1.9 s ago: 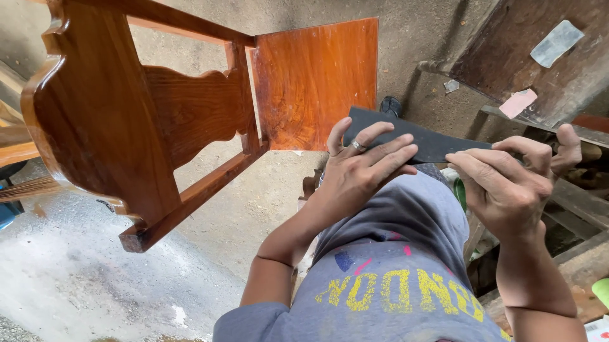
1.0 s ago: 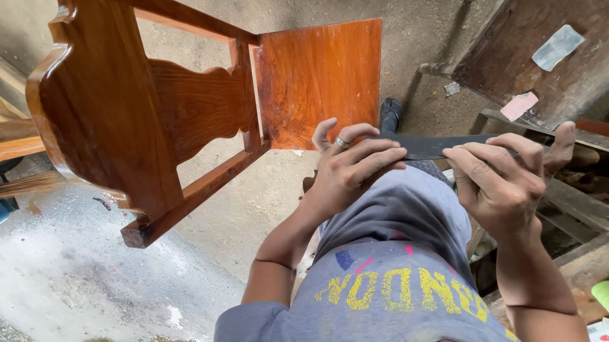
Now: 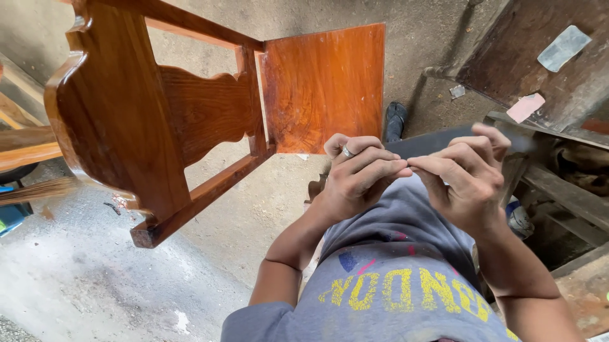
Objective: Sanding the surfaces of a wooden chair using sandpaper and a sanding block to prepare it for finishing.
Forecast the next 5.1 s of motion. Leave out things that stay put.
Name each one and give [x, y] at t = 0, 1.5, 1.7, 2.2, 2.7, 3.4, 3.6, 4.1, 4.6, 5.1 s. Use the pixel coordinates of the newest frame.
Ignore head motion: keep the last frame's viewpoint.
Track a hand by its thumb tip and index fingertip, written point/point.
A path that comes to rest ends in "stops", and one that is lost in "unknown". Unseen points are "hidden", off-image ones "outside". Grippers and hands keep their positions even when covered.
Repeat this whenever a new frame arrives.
black and yellow sandpaper sheet: [423, 145] [400, 168] [387, 194] [392, 175] [424, 166] [428, 170] [394, 145] [362, 106] [365, 74] [369, 78]
left hand: [410, 172]/[405, 167] [396, 144]/[395, 127] [408, 170]/[416, 160] [424, 149]/[410, 144] [423, 150]/[420, 145] [403, 135]/[405, 131] [393, 103]/[391, 101] [349, 80]/[345, 73] [353, 63]/[349, 50] [359, 62]/[353, 50]
right hand: [413, 161]/[410, 159] [449, 153]/[443, 120] [445, 165]/[430, 125] [441, 144]/[435, 135] [437, 151]/[444, 138] [424, 121]/[423, 122] [457, 77]/[431, 32] [365, 73]/[371, 80] [363, 38]/[368, 36] [376, 41]/[389, 51]

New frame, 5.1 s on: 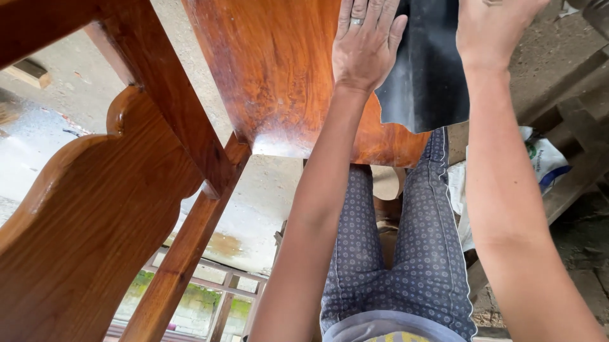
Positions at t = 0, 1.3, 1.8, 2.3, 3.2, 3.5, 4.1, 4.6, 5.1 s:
black and yellow sandpaper sheet: [419, 66] [424, 72] [428, 73] [423, 103] [391, 171] [404, 202] [399, 219] [430, 189] [390, 125]
left hand: [405, 18]/outside [407, 43]/[404, 12] [411, 45]/[408, 16] [403, 162]/[393, 103] [394, 222]/[346, 182] [406, 227]/[384, 191] [375, 222]/[369, 213] [388, 183]/[398, 183] [351, 114]/[346, 119]
right hand: outside/[485, 6] [488, 17]/[494, 35] [498, 17]/[510, 33] [466, 47]/[492, 30] [426, 187]/[421, 174] [426, 192]/[429, 179] [432, 192]/[432, 195] [469, 155]/[464, 152] [430, 96]/[435, 93]

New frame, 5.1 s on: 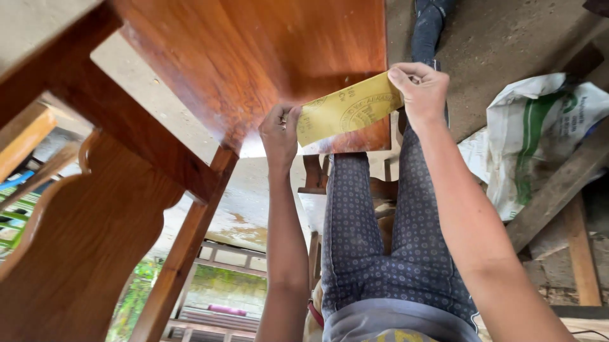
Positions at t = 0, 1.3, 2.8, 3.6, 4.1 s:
black and yellow sandpaper sheet: [347, 108] [350, 106] [355, 113] [350, 119] [352, 127]
left hand: [301, 106]/[300, 111] [300, 104]/[299, 107] [317, 100]/[310, 107] [304, 118]/[297, 125] [311, 124]/[302, 131]
right hand: [387, 68]/[392, 64] [391, 80]/[395, 76] [397, 77]/[396, 77] [383, 91]/[394, 86] [393, 97]/[394, 99]

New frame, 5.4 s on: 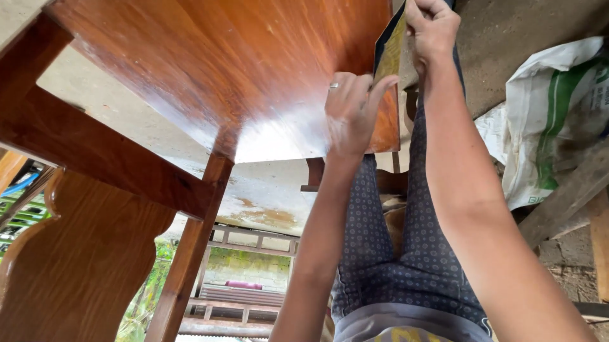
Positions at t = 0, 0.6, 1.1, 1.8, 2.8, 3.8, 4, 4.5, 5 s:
black and yellow sandpaper sheet: [388, 49] [328, 134] outside outside outside outside outside [346, 38] [336, 36]
left hand: [391, 83]/[369, 100] [304, 183]/[206, 181] unknown
right hand: [405, 5]/[410, 6] [388, 163]/[403, 151] unknown

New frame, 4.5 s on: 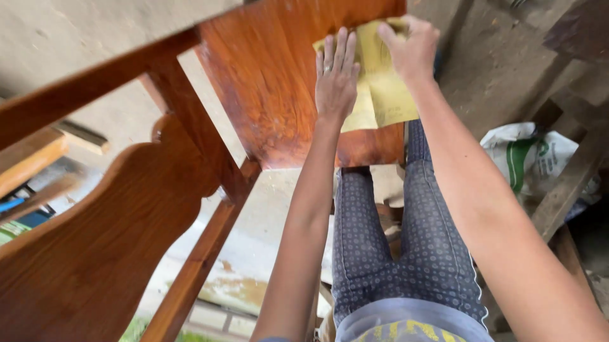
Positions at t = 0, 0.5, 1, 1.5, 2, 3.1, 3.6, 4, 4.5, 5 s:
black and yellow sandpaper sheet: [374, 78] [368, 77] [370, 76] [370, 86] [369, 89] [369, 99] [358, 82] [350, 73] [409, 224] outside
torn yellow sandpaper strip: hidden hidden hidden hidden hidden [407, 95] [485, 78] [561, 62] outside outside
left hand: [352, 64]/[350, 35] [356, 64]/[358, 41] [358, 63]/[361, 42] [363, 64]/[359, 43] [366, 83]/[366, 65] [373, 94]/[363, 75] [373, 100]/[367, 79] [366, 98]/[323, 94] [359, 221]/[378, 225] outside
right hand: [376, 32]/[381, 29] [387, 24]/[389, 36] [390, 30]/[397, 33] [418, 48]/[419, 52] [413, 53]/[417, 71] [436, 92]/[429, 105] unknown

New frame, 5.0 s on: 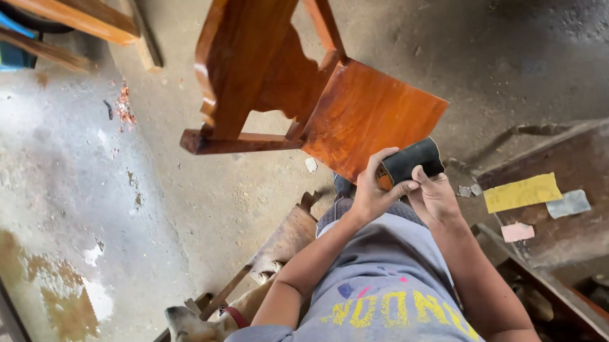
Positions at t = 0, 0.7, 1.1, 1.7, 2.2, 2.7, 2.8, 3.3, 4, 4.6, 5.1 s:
black and yellow sandpaper sheet: [411, 161] [375, 186] [379, 188] [382, 198] [380, 180] [398, 155] [395, 154] [377, 167] [385, 161] [388, 166] [389, 166]
left hand: [412, 186]/[393, 145] [346, 162]/[349, 142] [359, 173]/[373, 168] [374, 194]/[378, 179] [371, 191]/[370, 182] [331, 184]/[369, 170] [348, 196]/[375, 186] [368, 170]/[360, 167] [373, 167]/[360, 173] [373, 169]/[359, 178] [374, 189]/[365, 179]
right hand: [414, 162]/[413, 160] [389, 157]/[394, 144] [392, 159]/[399, 146] [401, 158]/[408, 155] [400, 162]/[392, 153] [415, 139]/[417, 138] [414, 139]/[417, 138] [390, 169]/[390, 151] [395, 167]/[394, 180] [385, 185]/[388, 178] [385, 190]/[390, 182]

